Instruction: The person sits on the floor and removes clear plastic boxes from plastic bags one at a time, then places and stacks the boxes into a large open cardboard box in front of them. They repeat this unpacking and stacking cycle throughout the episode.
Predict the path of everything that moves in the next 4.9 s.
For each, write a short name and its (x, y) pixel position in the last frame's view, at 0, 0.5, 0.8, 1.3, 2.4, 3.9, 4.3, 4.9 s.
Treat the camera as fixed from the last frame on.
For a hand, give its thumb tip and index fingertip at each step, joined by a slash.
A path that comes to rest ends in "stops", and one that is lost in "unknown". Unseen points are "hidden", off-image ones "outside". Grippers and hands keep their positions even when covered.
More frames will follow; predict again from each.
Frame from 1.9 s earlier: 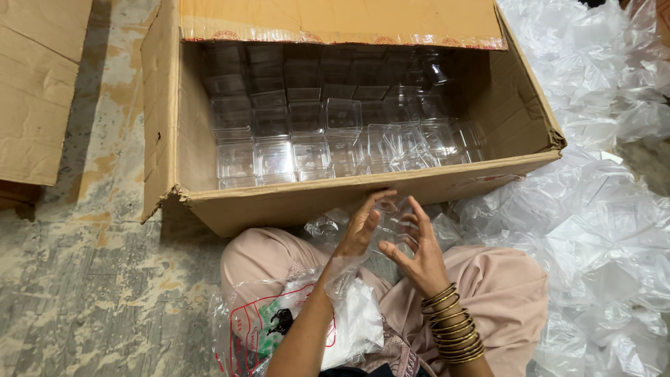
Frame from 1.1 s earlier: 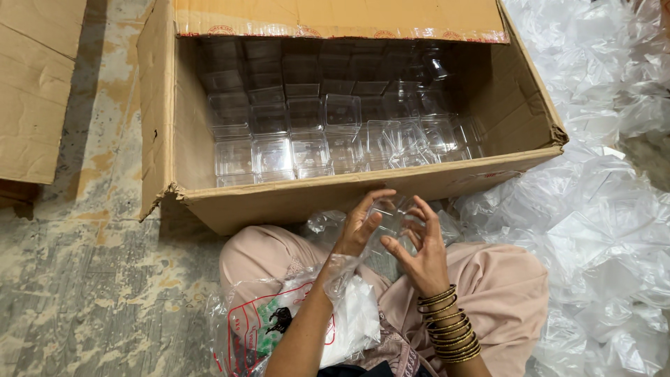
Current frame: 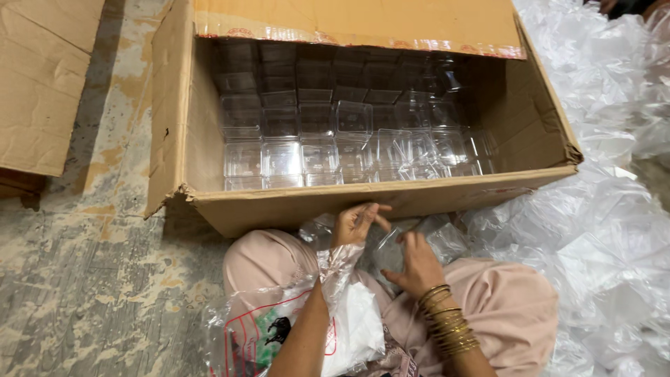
clear plastic box: (394, 250) (386, 264) stops
clear plastic box: (354, 118) (354, 118) (354, 118) (356, 115) (398, 227) (391, 232) stops
thin clear plastic bag: (338, 263) (352, 266) (352, 267) (356, 264) (338, 272) (339, 274) (341, 277) (344, 277)
left hand: (379, 208)/(388, 210) (381, 212)/(383, 231) (383, 216)/(382, 232) (385, 211)/(386, 227) (365, 232)/(394, 203) (376, 229)/(392, 203) stops
right hand: (384, 272)/(399, 237) (416, 169)/(415, 166) (398, 176)/(387, 125) (360, 134)/(366, 92) (406, 249)/(412, 244) (381, 257)/(406, 209) stops

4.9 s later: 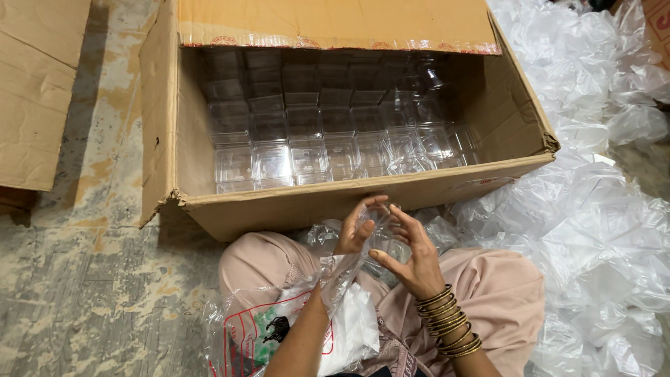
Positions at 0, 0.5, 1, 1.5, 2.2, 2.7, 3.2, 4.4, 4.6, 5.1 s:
clear plastic box: (381, 229) (400, 233) (383, 261) stops
clear plastic box: (403, 147) (403, 147) (403, 147) (408, 153) (395, 215) (393, 223) (387, 223) (388, 225) (392, 231) (386, 228)
thin clear plastic bag: (339, 274) (331, 263) (347, 270) (331, 278) (327, 277) (333, 277) (338, 279) (341, 282) (330, 281) (332, 281)
left hand: (372, 225)/(383, 199) (375, 223)/(372, 219) (373, 243)/(367, 239) (393, 241)/(390, 241) (372, 239)/(399, 215) (370, 228)/(384, 198) (364, 220)/(384, 195) (360, 221)/(380, 193) (347, 211)/(382, 196) (367, 226)/(384, 198)
right hand: (372, 255)/(395, 206) (389, 256)/(412, 214) (412, 212)/(410, 210) (398, 181)/(407, 148) (379, 231)/(409, 197) (382, 243)/(415, 204) (377, 245)/(399, 196) (380, 252)/(400, 196) (385, 259)/(411, 207) (381, 255)/(409, 212)

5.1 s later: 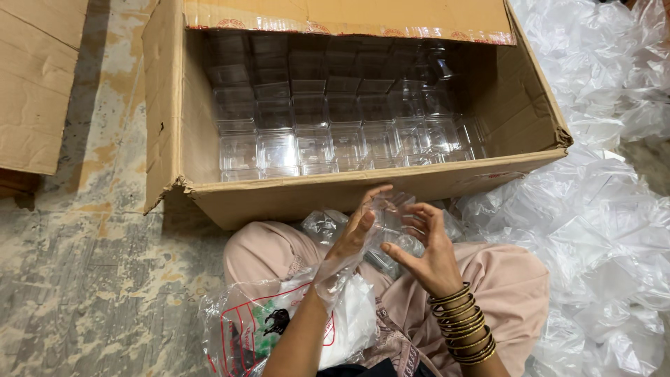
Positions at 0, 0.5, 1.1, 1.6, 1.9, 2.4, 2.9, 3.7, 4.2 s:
thin clear plastic bag: (336, 272) (338, 274) (338, 275) (337, 274) (336, 274) (348, 270) (350, 275) (337, 277) (336, 280)
left hand: (373, 218)/(390, 190) (371, 216)/(385, 189) (368, 216)/(384, 191) (367, 214)/(383, 193) (371, 213)/(385, 192) (404, 265)/(390, 198) (398, 269)/(392, 195) (381, 239)/(383, 196) (384, 246)/(381, 197)
right hand: (385, 247)/(414, 204) (380, 249)/(400, 197) (380, 249)/(399, 197) (380, 248)/(398, 197) (382, 247)/(399, 197) (403, 243)/(409, 199) (397, 251)/(410, 200) (380, 260)/(394, 208) (381, 259)/(392, 212)

